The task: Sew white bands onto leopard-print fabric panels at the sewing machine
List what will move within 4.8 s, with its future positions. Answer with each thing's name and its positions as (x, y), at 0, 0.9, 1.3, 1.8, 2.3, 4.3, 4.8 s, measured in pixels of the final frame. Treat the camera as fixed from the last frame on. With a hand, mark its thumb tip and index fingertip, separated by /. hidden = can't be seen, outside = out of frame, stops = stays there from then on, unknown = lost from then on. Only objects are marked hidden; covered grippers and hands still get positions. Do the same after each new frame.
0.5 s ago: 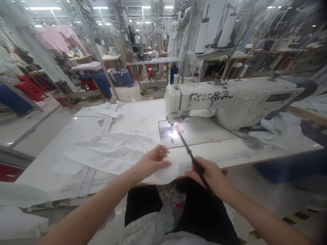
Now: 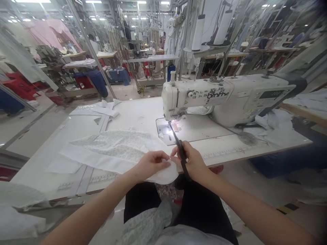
black scissors: (181, 151) (188, 166) (191, 169) (207, 134) (213, 131) stops
leopard-print panel with white band: (117, 150) (113, 151) (116, 151) (113, 150) (117, 148) outside hidden
left hand: (171, 164)/(169, 162) (168, 163)/(162, 166) (170, 166)/(166, 170) (151, 163)/(155, 154) (160, 160)/(164, 151) (64, 244)/(96, 221) unknown
right hand: (173, 158)/(176, 154) (190, 185)/(198, 171) (190, 183)/(202, 178) (208, 140)/(213, 140) (166, 163)/(169, 169) (140, 203)/(149, 209) unknown

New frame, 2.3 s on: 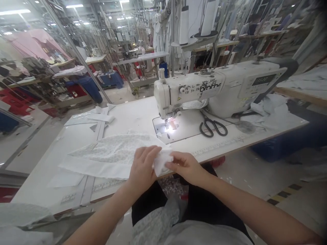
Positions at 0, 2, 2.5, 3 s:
leopard-print panel with white band: (112, 155) outside hidden hidden
left hand: (159, 161)/(162, 151) outside/(100, 232) unknown
right hand: (165, 164)/(169, 168) (145, 206)/(154, 211) unknown

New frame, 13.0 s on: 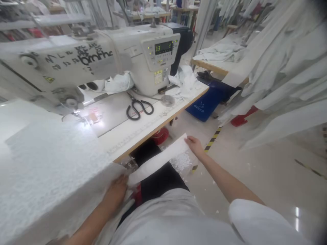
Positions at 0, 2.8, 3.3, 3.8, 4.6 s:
leopard-print fabric panel: (49, 167) (79, 180) (77, 177) (81, 183) (65, 172)
white fabric band: (157, 161) (95, 161) (95, 161) stops
left hand: (132, 194)/(137, 192) (83, 140)/(84, 130) (85, 146)/(85, 135) (80, 138)/(82, 128) (81, 153)/(80, 141)

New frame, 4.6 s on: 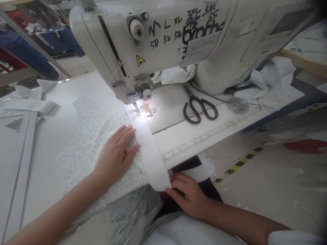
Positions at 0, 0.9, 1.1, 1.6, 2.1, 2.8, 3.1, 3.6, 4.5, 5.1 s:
leopard-print fabric panel: (105, 146) (93, 153) (88, 150) (92, 162) (92, 154) (94, 168) (97, 167) (97, 163) (85, 137) (80, 124)
white fabric band: (152, 157) (147, 163) (143, 156) (143, 157) (145, 149) (151, 168) (151, 167) (151, 167) (141, 144) (130, 120)
left hand: (138, 146)/(136, 130) (141, 155)/(142, 138) (136, 144)/(137, 130) (126, 118)/(129, 111) (138, 208)/(158, 193) (158, 227)/(168, 217) (159, 225)/(170, 217) (160, 228)/(170, 222) (135, 147)/(136, 134) (135, 145)/(142, 135)
right hand: (169, 189)/(170, 196) (165, 194)/(158, 200) (159, 174)/(156, 184) (145, 135)/(141, 142) (161, 193)/(159, 189) (170, 220)/(177, 222) (171, 217)/(176, 222) (179, 220)/(172, 216) (158, 168)/(155, 175) (145, 132)/(144, 139)

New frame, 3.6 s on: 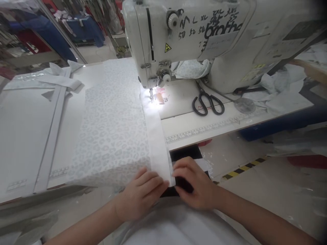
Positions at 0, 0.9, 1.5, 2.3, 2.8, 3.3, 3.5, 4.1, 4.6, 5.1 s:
leopard-print fabric panel: (115, 129) (107, 108) (105, 97) (102, 87) (103, 87) (104, 87) (108, 99) (121, 140) (125, 141) (123, 139)
white fabric band: (157, 142) (151, 123) (144, 101) (136, 82) (136, 82) (135, 85) (127, 89) (94, 108) (97, 111) (98, 104)
left hand: (159, 189)/(168, 185) (145, 125)/(147, 115) (146, 123)/(152, 116) (144, 110)/(149, 103) (144, 109)/(149, 103) (125, 85)/(126, 81) unknown
right hand: (176, 184)/(171, 180) (164, 143)/(160, 148) (157, 113)/(154, 119) (155, 107)/(150, 104) (155, 107)/(150, 104) (159, 105)/(153, 101) (164, 101)/(159, 98) (157, 118)/(153, 111) (157, 117)/(153, 109) (156, 113)/(152, 103)

